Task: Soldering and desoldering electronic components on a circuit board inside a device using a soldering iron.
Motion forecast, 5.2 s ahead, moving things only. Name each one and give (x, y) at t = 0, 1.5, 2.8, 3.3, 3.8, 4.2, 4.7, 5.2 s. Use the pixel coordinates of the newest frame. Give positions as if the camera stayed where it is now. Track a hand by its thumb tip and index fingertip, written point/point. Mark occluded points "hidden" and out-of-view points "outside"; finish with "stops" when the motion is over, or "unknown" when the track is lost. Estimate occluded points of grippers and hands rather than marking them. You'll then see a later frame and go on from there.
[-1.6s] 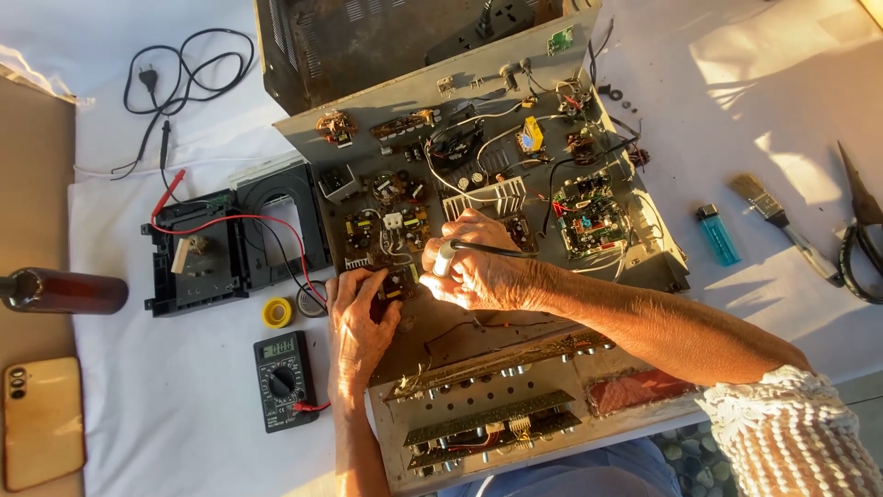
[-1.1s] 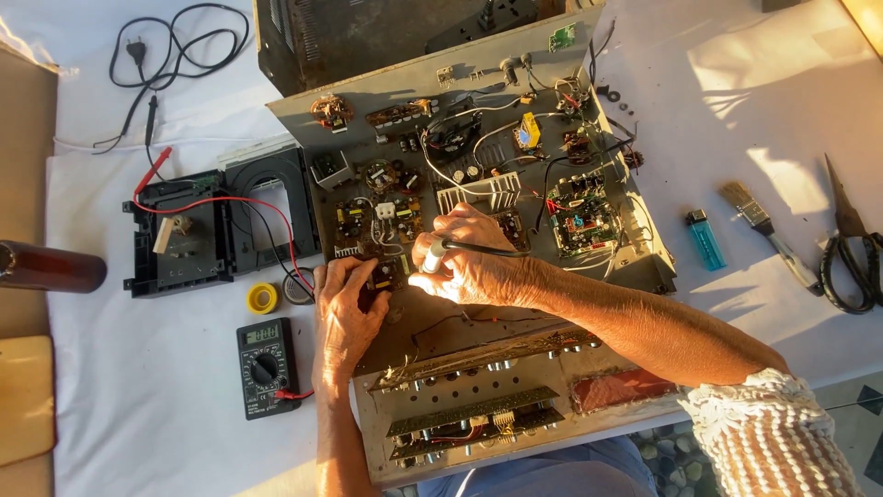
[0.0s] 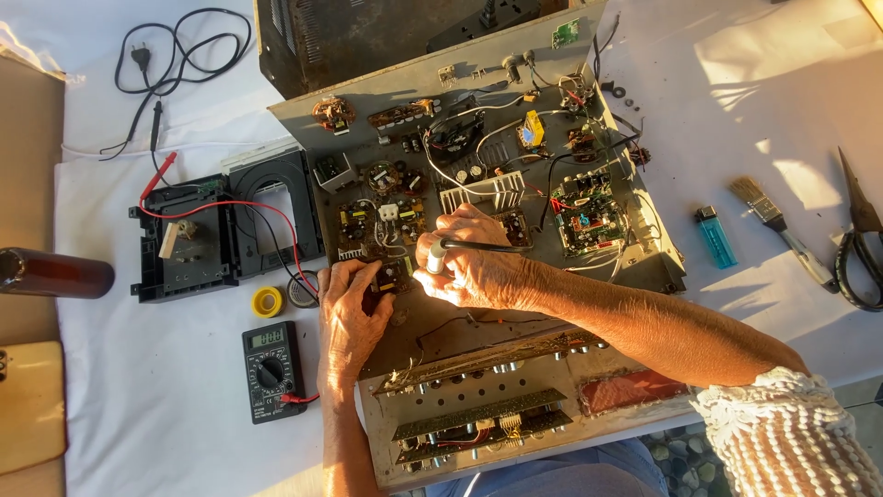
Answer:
white soldering iron: (435, 255) (435, 256) (459, 199) (476, 181) (478, 168) (482, 150) (593, 163) (643, 216)
left hand: (389, 295)/(380, 266) (389, 295)/(380, 266) (390, 295)/(380, 266) (390, 293)/(377, 263) (391, 295)/(377, 262) (394, 297)/(380, 263) (391, 297)/(380, 265) (406, 328)/(401, 299)
right hand: (420, 273)/(439, 264) (421, 269)/(442, 266) (425, 231)/(433, 231) (434, 212)/(447, 220) (449, 190)/(447, 195) (456, 159)/(452, 173) (560, 193)/(540, 189) (598, 258)/(588, 238)

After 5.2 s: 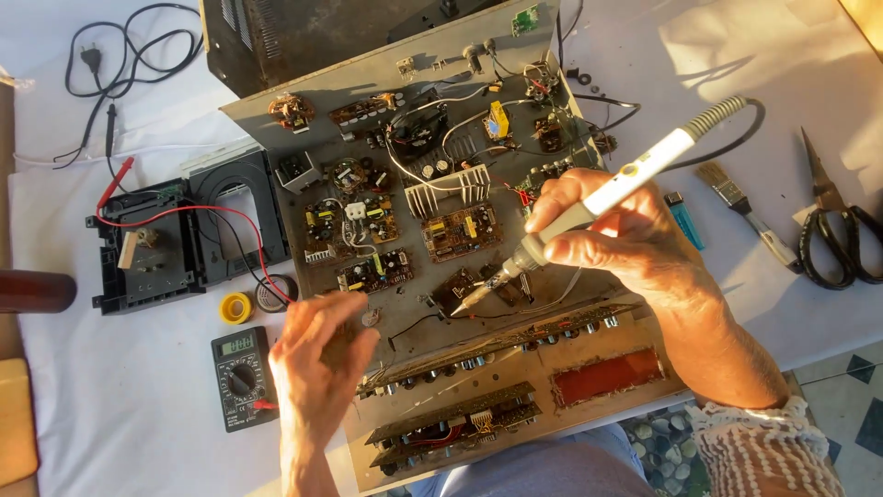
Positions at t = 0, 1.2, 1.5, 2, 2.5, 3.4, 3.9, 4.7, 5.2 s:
white soldering iron: (593, 207) (577, 272) (571, 279) (570, 269) (566, 270) (562, 275) (608, 293) (559, 198) (554, 197)
left hand: (370, 329)/(364, 300) (443, 366)/(445, 358) (435, 364)/(436, 370) (434, 369)/(414, 361) (430, 370)/(421, 359) (416, 355)/(425, 350) (418, 324)/(430, 332) (497, 367)/(475, 312) (456, 271)/(445, 243)
right hand: (551, 252)/(541, 232) (539, 309)/(527, 286) (529, 317)/(521, 294) (531, 298)/(520, 291) (532, 296)/(519, 285) (523, 302)/(515, 288) (553, 331)/(544, 290) (512, 215)/(522, 212) (513, 212)/(520, 209)

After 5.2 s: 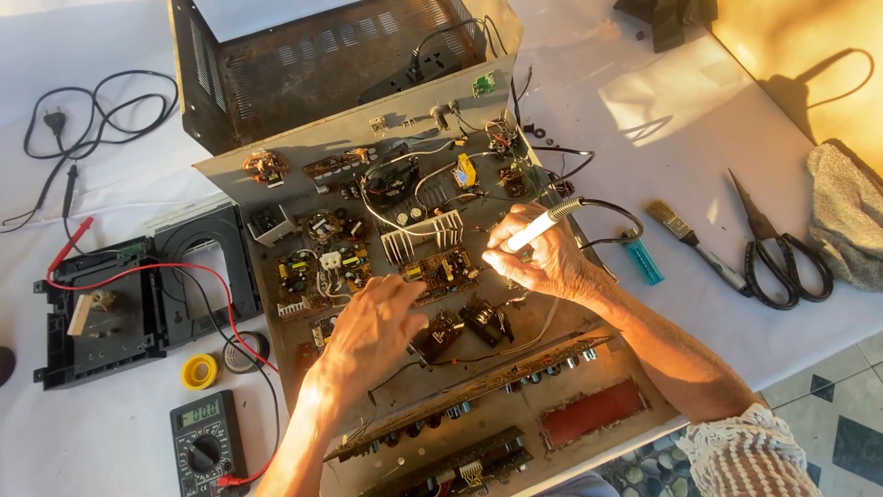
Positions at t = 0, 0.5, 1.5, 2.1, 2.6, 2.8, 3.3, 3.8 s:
white soldering iron: (524, 236) (538, 222) (534, 221) (534, 224) (535, 223) (536, 223) (541, 221) (549, 246)
left hand: (435, 315)/(422, 288) (430, 303)/(415, 268) stops
right hand: (486, 253)/(493, 250) (491, 245)/(499, 242) (491, 244)/(498, 241) (494, 241)/(503, 240) (493, 243)/(503, 240) (494, 244)/(502, 239) (497, 237)/(506, 236) (507, 270)/(507, 255)

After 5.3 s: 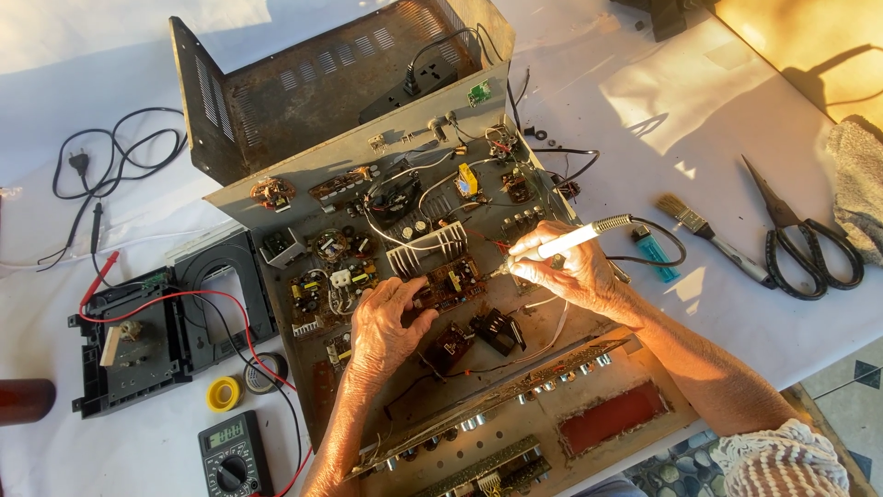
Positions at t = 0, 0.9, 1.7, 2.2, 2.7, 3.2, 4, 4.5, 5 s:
white soldering iron: (555, 246) (556, 246) (559, 245) (558, 245) (559, 247) (585, 231) (611, 214) (592, 220) (569, 235)
right hand: (508, 269)/(512, 256) (511, 269)/(514, 255) (512, 267)/(516, 252) (508, 267)/(512, 253) (510, 270)/(514, 256) (535, 245)/(538, 234) (558, 228)/(559, 219) (541, 235)/(543, 225) (526, 257)/(528, 247)

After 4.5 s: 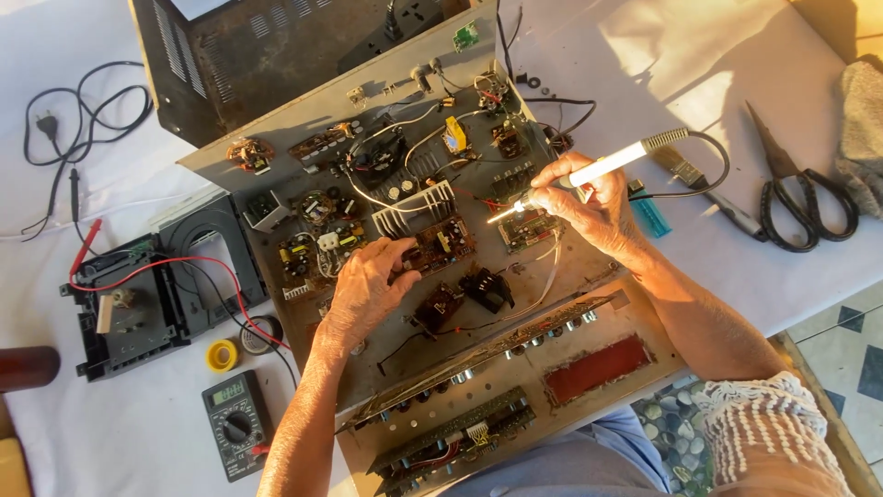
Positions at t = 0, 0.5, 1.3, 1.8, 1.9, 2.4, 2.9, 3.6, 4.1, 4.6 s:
white soldering iron: (585, 174) (561, 191) (551, 209) (553, 208) (553, 207) (553, 209) (550, 212) (578, 190) (599, 85) (592, 93)
left hand: (420, 274)/(414, 242) (418, 276)/(414, 242) (419, 276)/(414, 242) (418, 274)/(414, 242) (418, 275)/(414, 243) (418, 276)/(414, 242) (419, 275)/(414, 243) (418, 275)/(416, 241) (416, 251)/(414, 219) (493, 135)/(504, 128)
right hand: (532, 191)/(535, 180) (517, 214)/(519, 203) (506, 234)/(509, 219) (507, 232)/(510, 217) (508, 231)/(512, 218) (509, 230)/(510, 217) (505, 233)/(508, 220) (527, 208)/(527, 197) (550, 84)/(557, 76) (551, 98)/(557, 94)

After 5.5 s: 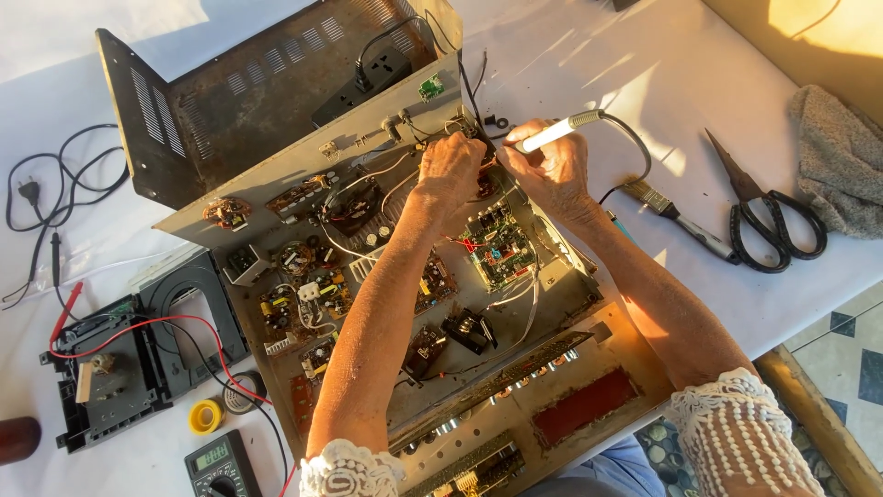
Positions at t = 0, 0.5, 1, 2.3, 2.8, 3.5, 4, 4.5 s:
white soldering iron: (539, 138) (555, 138) (546, 158) (558, 143) (551, 143) (544, 144) (541, 138) (538, 138)

